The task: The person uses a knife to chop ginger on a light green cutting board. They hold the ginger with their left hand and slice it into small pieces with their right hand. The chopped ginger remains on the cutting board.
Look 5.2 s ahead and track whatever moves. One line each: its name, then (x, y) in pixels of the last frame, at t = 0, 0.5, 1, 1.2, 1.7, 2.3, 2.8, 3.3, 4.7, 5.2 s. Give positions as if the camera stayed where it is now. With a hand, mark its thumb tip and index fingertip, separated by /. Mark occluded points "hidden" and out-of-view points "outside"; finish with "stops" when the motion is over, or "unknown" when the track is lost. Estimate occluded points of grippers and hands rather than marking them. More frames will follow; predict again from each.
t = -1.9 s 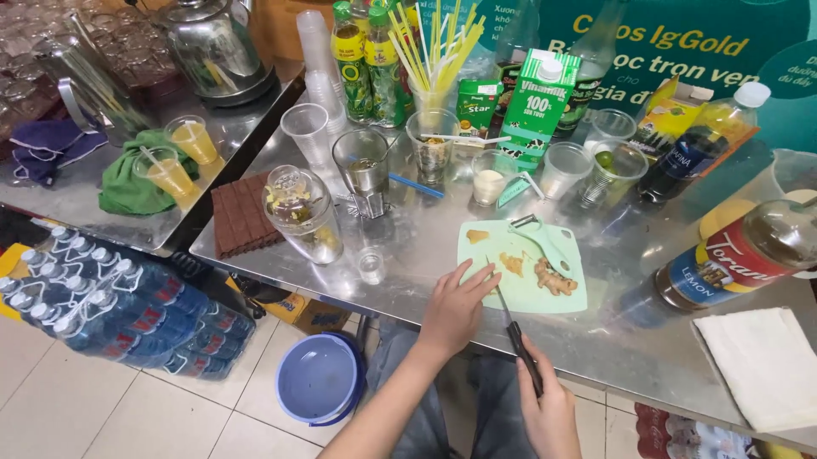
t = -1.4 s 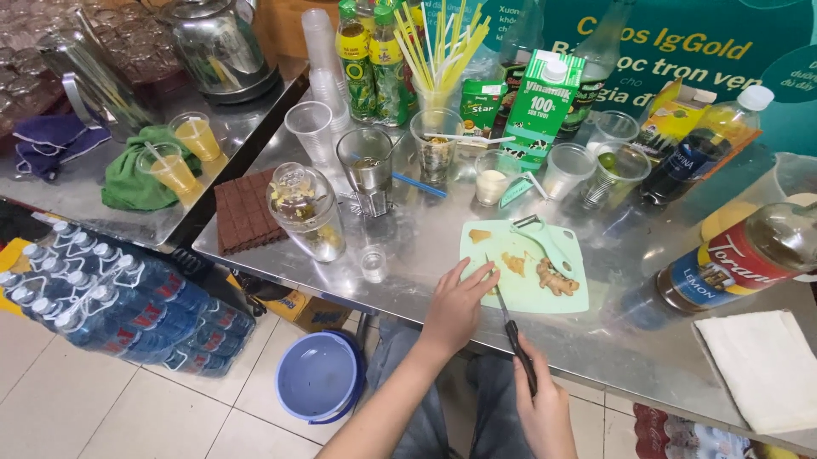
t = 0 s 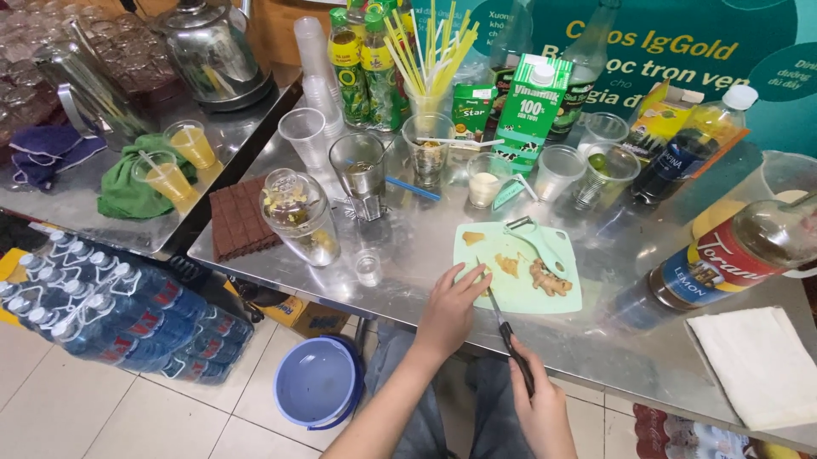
black-handled knife: (504, 326) (504, 326) (504, 327) (504, 326) (510, 328) (511, 336) (520, 337) (513, 337) (519, 328) (521, 325)
left hand: (463, 296)/(489, 278) (464, 298)/(489, 277) (464, 299)/(490, 277) (465, 299)/(490, 276) (467, 287)/(479, 261) (471, 289)/(481, 281) (476, 292)/(483, 281) (475, 291)/(480, 283) (471, 290)/(478, 271) (471, 291)/(477, 272)
right hand: (512, 367)/(511, 340) (511, 367)/(510, 341) (506, 373)/(511, 340) (510, 370)/(511, 336) (518, 372)/(518, 342) (522, 382)/(521, 353) (531, 381)/(529, 352) (523, 379)/(522, 351) (536, 362)/(526, 342) (540, 357)/(529, 338)

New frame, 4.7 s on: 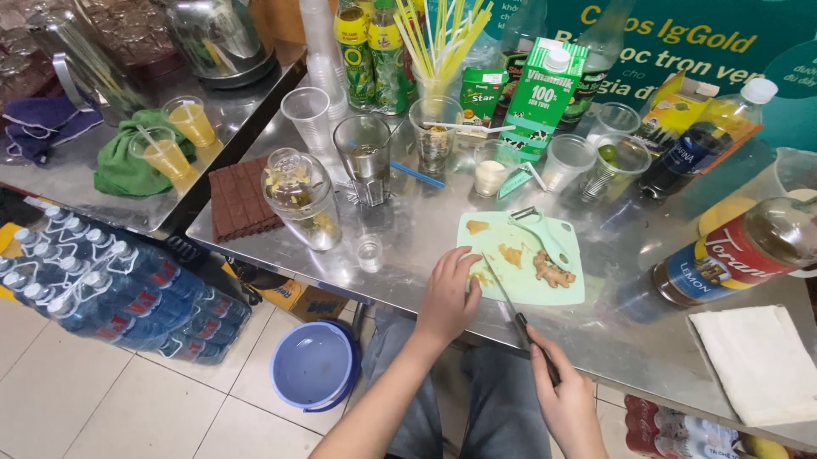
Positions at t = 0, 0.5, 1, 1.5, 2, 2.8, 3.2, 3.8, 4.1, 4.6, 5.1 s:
right hand: (536, 354)/(526, 333) (540, 349)/(529, 329) (549, 342)/(538, 320) (555, 341)/(545, 319) (549, 343)/(536, 325) (536, 349)/(524, 330) stops

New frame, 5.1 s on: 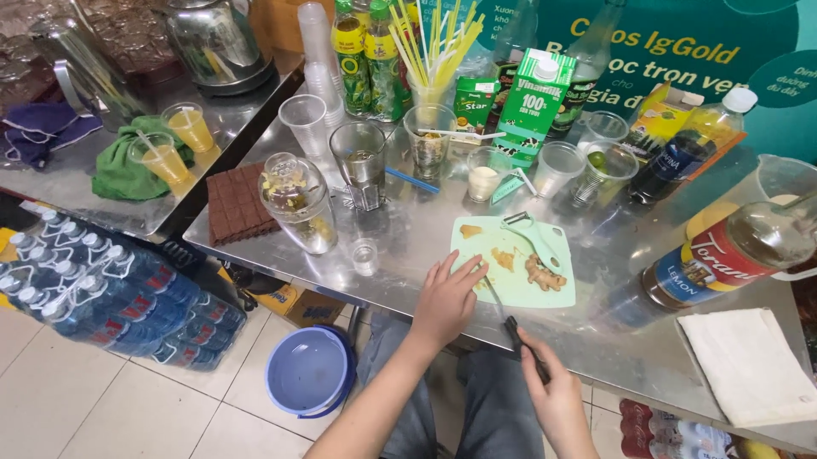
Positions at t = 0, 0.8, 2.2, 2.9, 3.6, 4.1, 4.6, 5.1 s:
black-handled knife: (511, 324) (509, 323) (510, 317) (534, 305) (525, 309) (524, 310) (513, 323) (513, 326)
left hand: (471, 288)/(487, 268) (468, 289)/(487, 268) (463, 286)/(481, 262) (469, 279)/(469, 281) (473, 279)/(468, 284) (470, 278)/(470, 273) (469, 283)/(476, 276) (472, 288)/(479, 280)
right hand: (524, 354)/(514, 335) (524, 354)/(515, 336) (524, 348)/(514, 330) (544, 339)/(544, 314) (537, 341)/(533, 314) (537, 348)/(533, 316) (522, 365)/(523, 327) (521, 372)/(521, 335)

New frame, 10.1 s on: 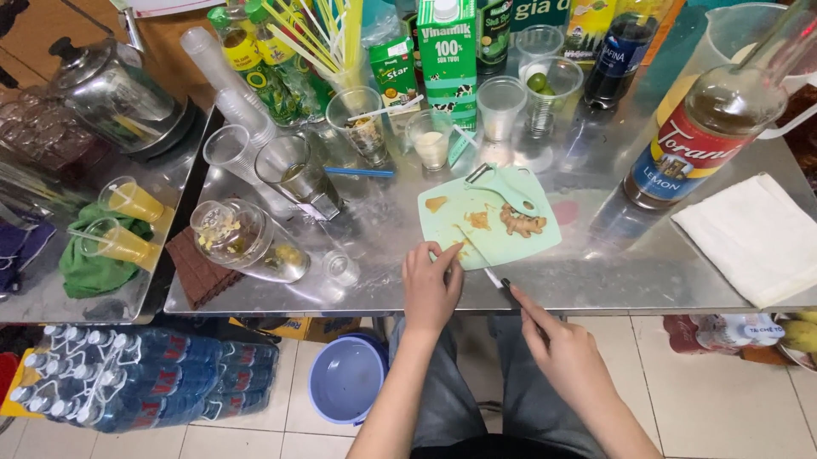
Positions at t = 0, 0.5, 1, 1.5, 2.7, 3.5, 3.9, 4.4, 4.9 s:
right hand: (528, 327)/(513, 289) (529, 323)/(518, 285) (529, 322)/(518, 283) (530, 326)/(516, 288) (530, 318)/(519, 281) (529, 318)/(512, 282) (540, 312)/(524, 282) (529, 319)/(521, 287) (527, 322)/(518, 292)

